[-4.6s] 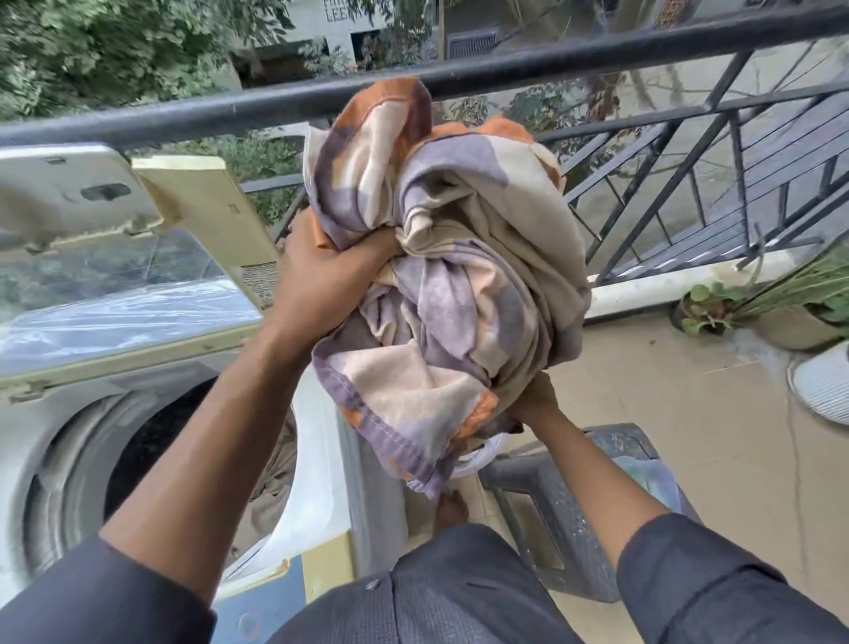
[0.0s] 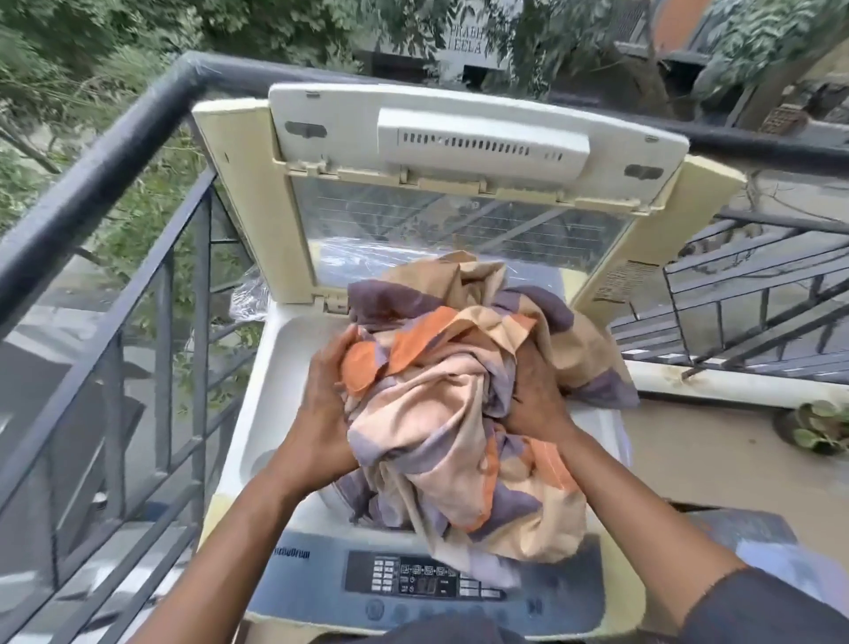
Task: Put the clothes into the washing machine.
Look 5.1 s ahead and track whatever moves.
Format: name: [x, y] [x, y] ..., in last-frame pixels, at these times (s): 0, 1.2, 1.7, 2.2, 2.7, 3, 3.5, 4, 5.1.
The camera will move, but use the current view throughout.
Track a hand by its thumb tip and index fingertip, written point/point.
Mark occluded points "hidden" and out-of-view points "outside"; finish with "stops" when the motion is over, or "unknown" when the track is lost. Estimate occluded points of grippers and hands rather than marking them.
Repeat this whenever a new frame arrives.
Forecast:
orange, purple and beige patterned sheet: [464, 405] [418, 430] [424, 429] [417, 431] [420, 435] [418, 441] [421, 438] [426, 438] [415, 425]
left hand: [403, 426]/[352, 328] [407, 525]/[400, 486] [395, 475]/[375, 448] [420, 519]/[405, 520] [379, 446]/[400, 398] [389, 464]/[400, 413] [360, 431]/[356, 434] [377, 469]/[377, 447] [656, 410]/[668, 411]
right hand: [467, 382]/[490, 343] [445, 514]/[457, 484] [413, 487]/[420, 506] [444, 449]/[452, 415] [452, 449]/[426, 416] [442, 445]/[422, 422] [492, 392]/[486, 393] [483, 464]/[480, 458] [666, 460]/[657, 453]

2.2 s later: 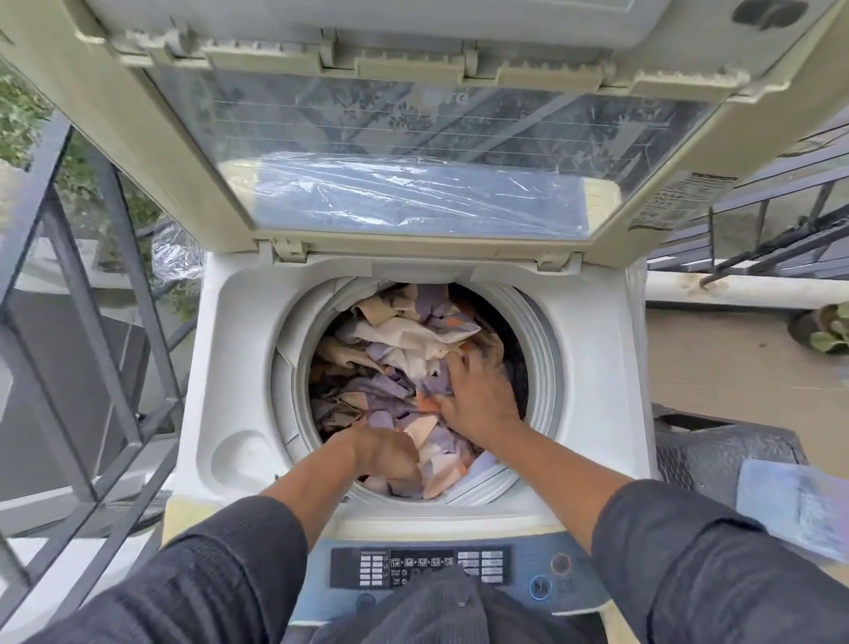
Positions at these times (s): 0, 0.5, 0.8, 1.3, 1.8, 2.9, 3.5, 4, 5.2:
white cloth: hidden hidden hidden hidden hidden [552, 370] [552, 370] [552, 370] [650, 358]
left hand: [416, 483]/[401, 482] [367, 405]/[387, 349] [381, 419]/[390, 362] [342, 395]/[339, 395] [366, 433]/[365, 406] [698, 371]/[713, 371] [629, 383]/[614, 396] [574, 374]/[576, 379] [673, 374]/[660, 342]
right hand: [439, 404]/[448, 365] [449, 400]/[419, 365] [438, 394]/[415, 370] [493, 337]/[486, 336] [483, 420]/[480, 409] [698, 418]/[688, 411] [636, 392]/[625, 391] [569, 396]/[559, 380] [767, 335]/[771, 332]

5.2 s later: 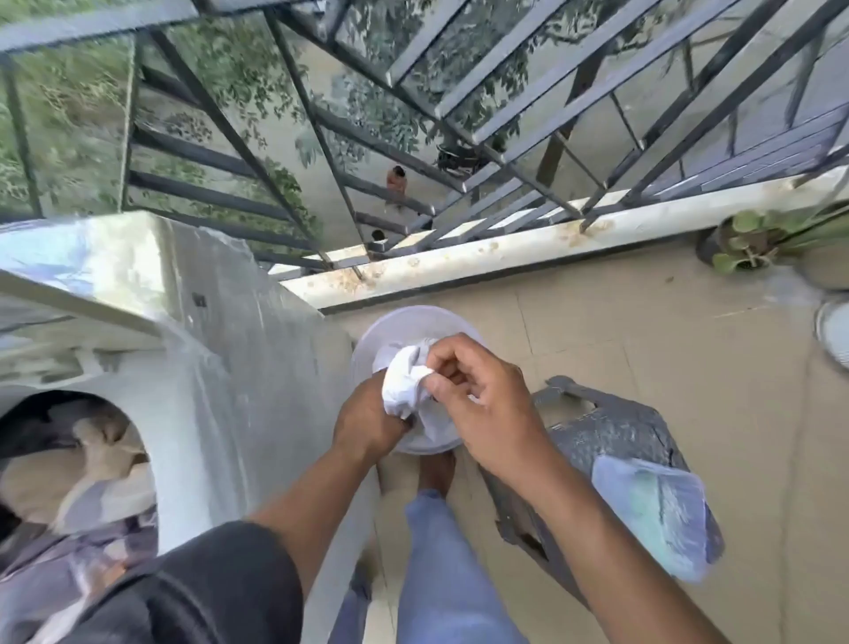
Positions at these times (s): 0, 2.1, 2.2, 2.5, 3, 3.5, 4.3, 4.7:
white cloth: [414, 388] hidden outside outside [74, 501] [137, 501] [132, 496] [132, 496]

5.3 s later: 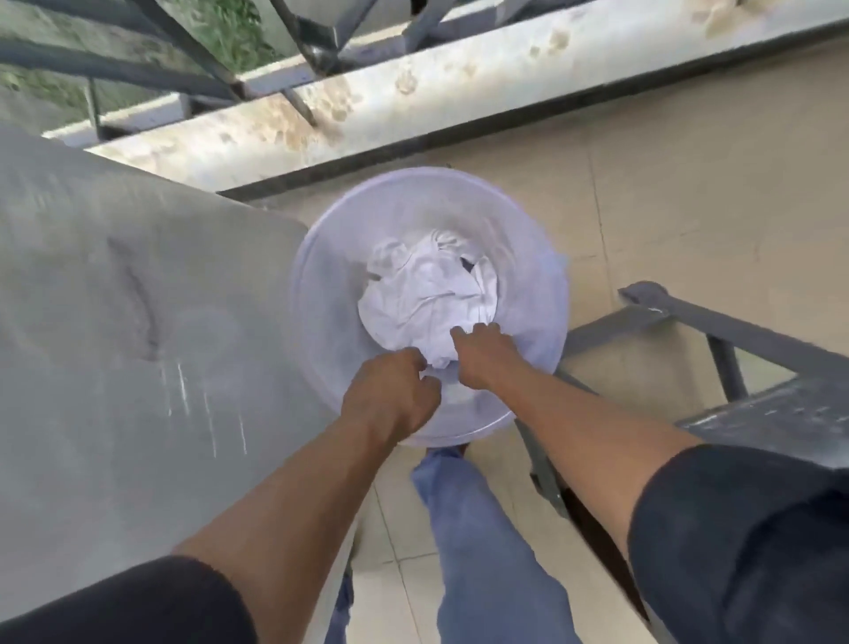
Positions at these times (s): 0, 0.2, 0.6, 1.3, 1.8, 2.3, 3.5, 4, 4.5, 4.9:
white cloth: [424, 303] [428, 305] [424, 306] [448, 524] hidden hidden outside outside outside outside
left hand: [426, 375]/[420, 366] [432, 381]/[426, 365] [416, 390]/[407, 374] unknown
right hand: [462, 365]/[459, 338] [458, 368]/[453, 356] [460, 361]/[459, 359] unknown

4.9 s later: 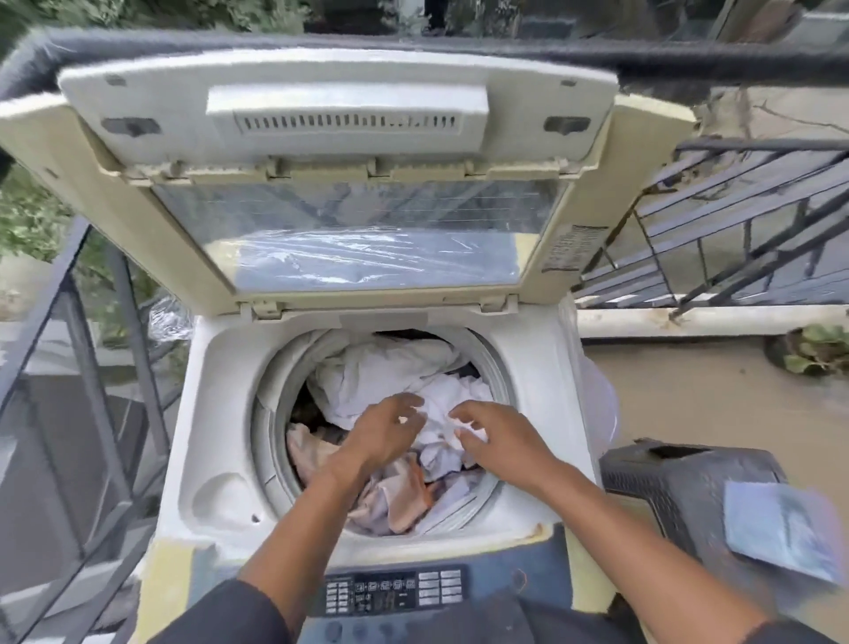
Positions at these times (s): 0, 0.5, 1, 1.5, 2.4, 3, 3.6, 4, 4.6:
white cloth: hidden hidden [541, 401] [541, 401] [557, 387] [670, 341] [760, 268] [757, 322] [640, 345]
left hand: [425, 414]/[422, 404] [574, 386]/[579, 383] [644, 381]/[646, 384] [572, 402]/[568, 407] [549, 404]/[548, 406] [645, 337]/[641, 338] [841, 191]/outside [609, 274]/[636, 259] [548, 392]/[560, 379]
right hand: [458, 430]/[451, 416] [604, 390]/[593, 387] [659, 387]/[651, 386] [577, 412]/[572, 407] [553, 408]/[564, 413] [677, 323]/[699, 342] [706, 371]/[695, 358] outside/[845, 307] [808, 275]/[726, 251]

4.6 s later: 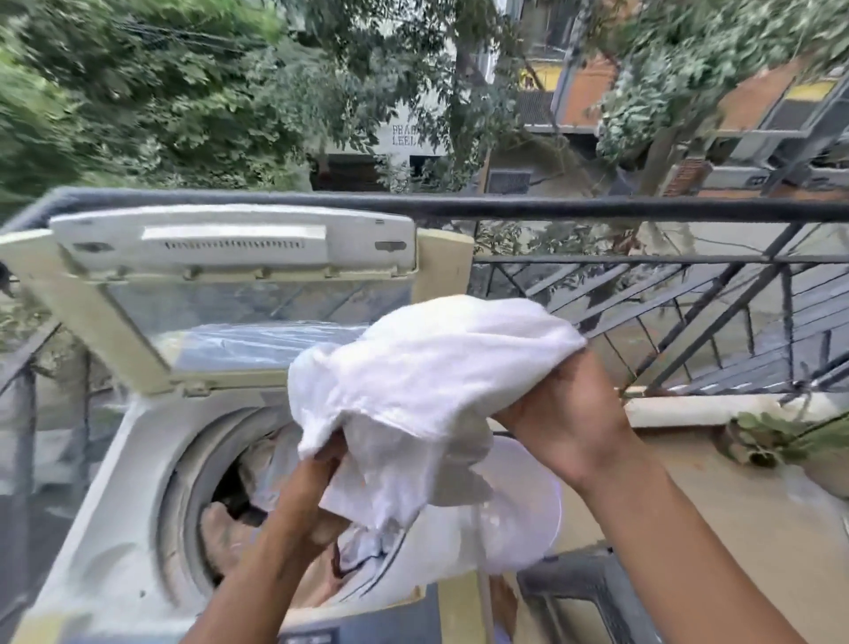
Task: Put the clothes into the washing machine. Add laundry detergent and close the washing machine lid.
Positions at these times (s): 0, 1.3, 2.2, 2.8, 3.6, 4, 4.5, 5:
white cloth: [424, 385] [260, 530] [277, 556] stops
left hand: [371, 428]/[391, 421] [264, 556]/[276, 543] [322, 531]/[327, 540] [460, 450]/[468, 448] [495, 426]/[503, 422] [411, 457]/[426, 449] [289, 450]/[302, 450] [269, 397]/[291, 412]
right hand: [515, 332]/[468, 318] [269, 586]/[283, 595] [328, 530]/[334, 536] [508, 458]/[498, 453] [524, 419]/[511, 418] [444, 437]/[434, 433] [340, 429]/[335, 428] [331, 401]/[320, 407]

